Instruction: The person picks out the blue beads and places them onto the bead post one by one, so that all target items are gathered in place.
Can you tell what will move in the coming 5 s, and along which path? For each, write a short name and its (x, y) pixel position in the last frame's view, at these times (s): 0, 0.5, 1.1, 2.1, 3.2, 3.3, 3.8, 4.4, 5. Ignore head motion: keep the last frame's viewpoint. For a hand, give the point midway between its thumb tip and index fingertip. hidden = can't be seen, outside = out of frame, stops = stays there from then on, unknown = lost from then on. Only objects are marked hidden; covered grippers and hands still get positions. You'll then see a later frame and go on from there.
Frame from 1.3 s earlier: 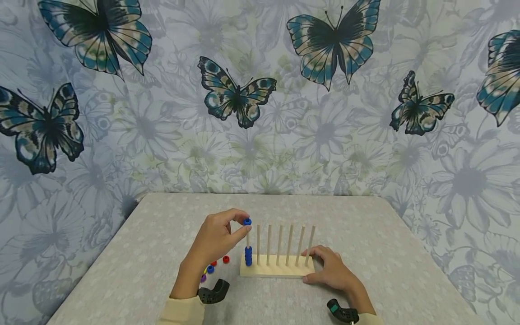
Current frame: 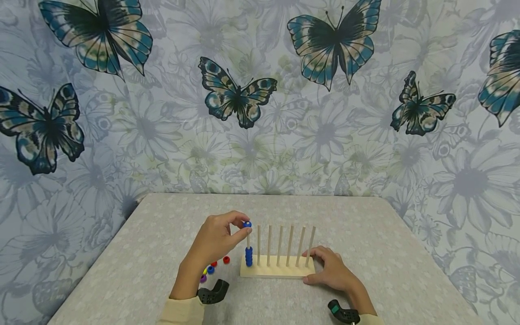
blue bead: (248, 225) (248, 246) stops
left hand: (244, 226) (242, 225) (237, 222) (222, 226) (210, 245) (210, 246) (210, 249) stops

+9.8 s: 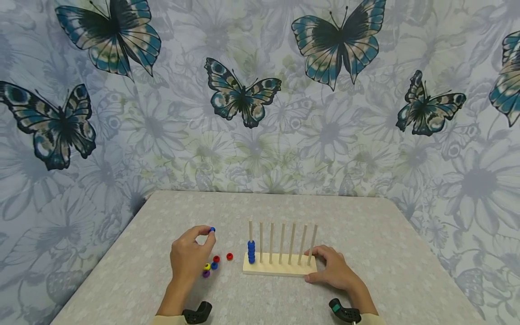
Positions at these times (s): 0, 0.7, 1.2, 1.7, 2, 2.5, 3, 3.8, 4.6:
blue bead: (212, 230) (215, 214) (223, 206) (232, 205) (239, 209) (245, 213) (247, 216) stops
left hand: (205, 231) (208, 215) (216, 207) (225, 207) (233, 210) (238, 214) stops

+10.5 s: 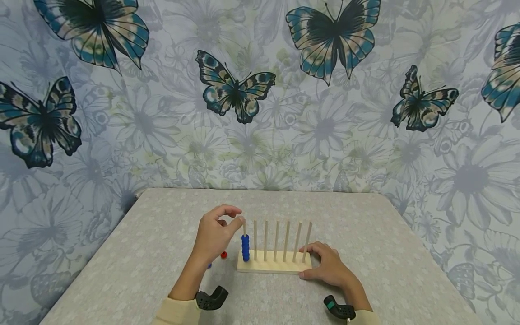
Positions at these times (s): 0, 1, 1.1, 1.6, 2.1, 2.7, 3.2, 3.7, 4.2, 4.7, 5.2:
left hand: (237, 216) (211, 221) (208, 224) (205, 240) (200, 245) (196, 251) (201, 262) stops

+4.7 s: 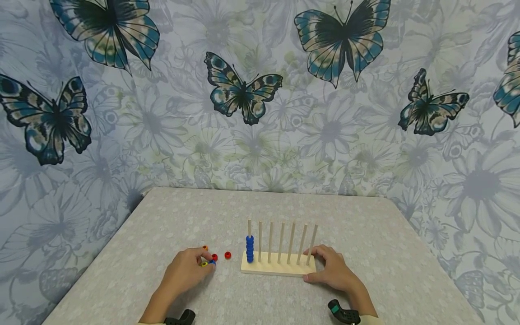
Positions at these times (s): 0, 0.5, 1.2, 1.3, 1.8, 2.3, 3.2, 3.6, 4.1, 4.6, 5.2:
blue bead: (212, 263) (212, 263) (212, 262) (212, 261) (212, 259) (213, 253) (210, 238) (213, 226) (225, 209) (233, 207) (247, 214)
left hand: (208, 264) (208, 263) (207, 262) (207, 261) (206, 260) (208, 254) (205, 239) (208, 227) (220, 210) (226, 209) (242, 215)

